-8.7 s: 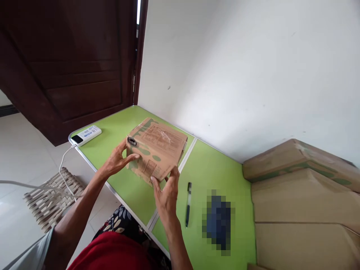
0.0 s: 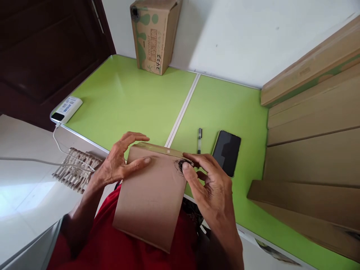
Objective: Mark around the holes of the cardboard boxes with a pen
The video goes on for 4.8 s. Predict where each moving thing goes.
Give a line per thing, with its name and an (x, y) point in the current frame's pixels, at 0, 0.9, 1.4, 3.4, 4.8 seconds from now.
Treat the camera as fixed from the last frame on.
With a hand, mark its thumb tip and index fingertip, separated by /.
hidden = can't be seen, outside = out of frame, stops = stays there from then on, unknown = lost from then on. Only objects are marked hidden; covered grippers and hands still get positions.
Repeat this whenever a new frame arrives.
plain small cardboard box with corner hole: (153, 195) (152, 201) (152, 200) (146, 195) (149, 181)
black and grey pen: (200, 141) (214, 144) (219, 182) (193, 148) (193, 148)
smartphone: (226, 153) (226, 153) (226, 153) (226, 153) (206, 182)
left hand: (152, 159)/(150, 142) (165, 174)/(175, 154) (170, 173)/(177, 152) (128, 160)/(127, 135) (142, 145)/(140, 128)
right hand: (182, 162)/(178, 157) (199, 154)/(201, 159) (188, 168)/(188, 165) (196, 186)/(182, 154) (250, 191)/(189, 179)

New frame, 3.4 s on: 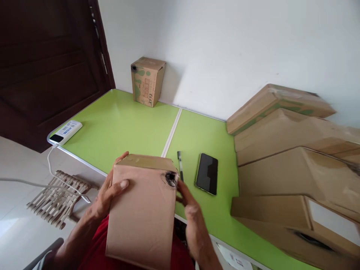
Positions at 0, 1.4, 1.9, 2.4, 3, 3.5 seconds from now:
plain small cardboard box with corner hole: (143, 211) (145, 199) (144, 201) (141, 197) (142, 197) (154, 149)
smartphone: (207, 173) (191, 193) (203, 197) (211, 177) stops
left hand: (130, 177)/(126, 155) (140, 164)/(137, 150) (132, 164)/(130, 153) (127, 161)/(126, 154) (129, 160)/(127, 153) (132, 156)/(122, 118)
right hand: (184, 198)/(173, 173) (220, 198)/(179, 193) (234, 201)/(190, 193) (219, 176)/(215, 186) (215, 182)/(220, 186) (147, 179)/(157, 157)

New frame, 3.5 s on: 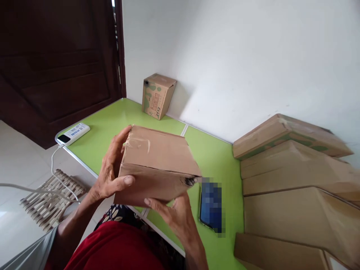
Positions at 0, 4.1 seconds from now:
plain small cardboard box with corner hole: (156, 165) (151, 109)
small cardboard box with white label and printed text: (287, 255) (158, 197)
left hand: (135, 172)/(130, 130) (138, 172)/(147, 175)
right hand: (145, 195)/(159, 172) (198, 229)/(194, 187)

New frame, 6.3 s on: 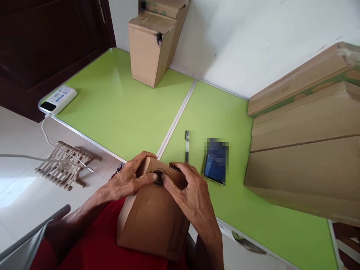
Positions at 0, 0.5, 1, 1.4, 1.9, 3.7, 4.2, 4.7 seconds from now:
small cardboard box with white label and printed text: (155, 214) (157, 205) (150, 210) (144, 214) (151, 205) (172, 187) (161, 169) (157, 170)
black and grey pen: (187, 147) (188, 149) (227, 195) (200, 204) (230, 187) (187, 147) stops
smartphone: (215, 160) (215, 160) (215, 160) (215, 160) (215, 160) (270, 181) (188, 180) (193, 182)
left hand: (160, 173)/(158, 163) (154, 171)/(153, 157) unknown
right hand: (164, 173)/(168, 167) (185, 161)/(189, 166) (191, 180)/(194, 176) (165, 185)/(164, 177) (192, 174)/(189, 180) (254, 188)/(249, 176) (219, 188)/(168, 179) (217, 191)/(173, 182)

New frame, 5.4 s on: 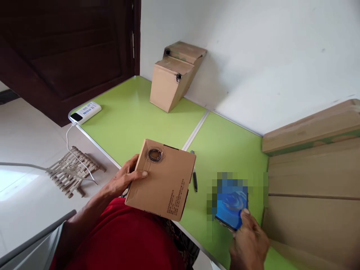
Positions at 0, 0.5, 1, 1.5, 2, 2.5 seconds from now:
small cardboard box with white label and printed text: (162, 180) (163, 166) (157, 122) (157, 95) (154, 89) (154, 89)
larger plain taped cardboard box: (315, 229) (315, 229) (315, 229) (315, 229) (315, 229) outside
smartphone: (231, 202) (230, 198) (229, 193) stops
left hand: (148, 173)/(151, 158) (148, 157)/(152, 145) (145, 116)/(150, 107) (146, 104)/(143, 100) (144, 105)/(136, 99) (202, 150)/(189, 131)

